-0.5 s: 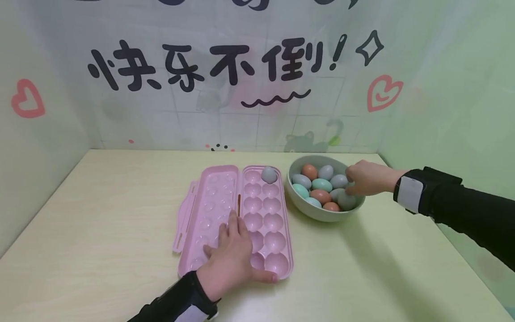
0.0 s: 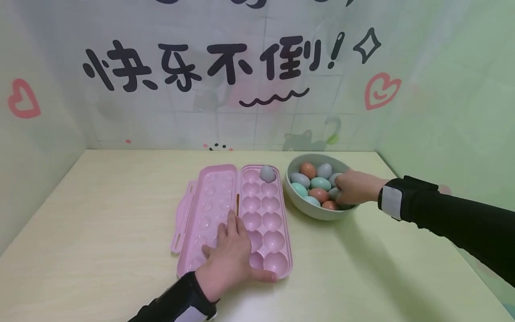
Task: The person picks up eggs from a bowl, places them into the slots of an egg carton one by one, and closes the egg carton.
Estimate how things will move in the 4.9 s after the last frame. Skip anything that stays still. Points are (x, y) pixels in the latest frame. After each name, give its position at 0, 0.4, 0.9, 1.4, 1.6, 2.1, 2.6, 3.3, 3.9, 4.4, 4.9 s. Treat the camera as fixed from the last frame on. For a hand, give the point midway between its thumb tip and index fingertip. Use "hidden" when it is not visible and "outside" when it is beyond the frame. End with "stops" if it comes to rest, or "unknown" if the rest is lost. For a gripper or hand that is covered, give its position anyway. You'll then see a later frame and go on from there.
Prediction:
gray egg: (344, 200) (343, 201) (343, 200) (344, 199) (343, 199) (324, 176) (277, 170) (249, 172) stops
right hand: (337, 193) (335, 193) (339, 194) (340, 195) (339, 195) (315, 176) (269, 171) (246, 172) stops

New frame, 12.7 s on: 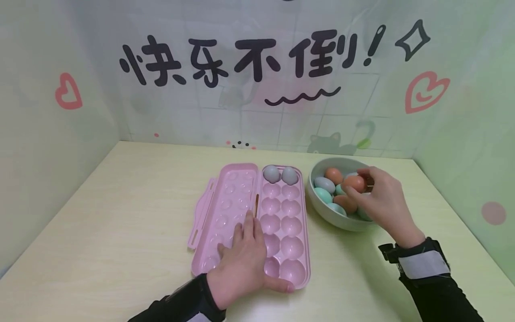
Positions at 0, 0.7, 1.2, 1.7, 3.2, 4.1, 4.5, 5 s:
brown egg: (353, 184) (350, 178) (345, 177) (329, 182) (290, 189) stops
right hand: (344, 180) (341, 175) (336, 176) (321, 182) (283, 191) (282, 194) (283, 193) (290, 185)

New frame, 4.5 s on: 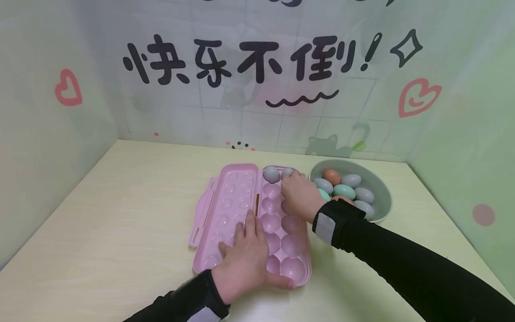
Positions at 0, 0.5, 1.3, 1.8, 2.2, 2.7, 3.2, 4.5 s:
right hand: (283, 192) (290, 183) (341, 184) (352, 195) (331, 198) (326, 203) (322, 205) (327, 202)

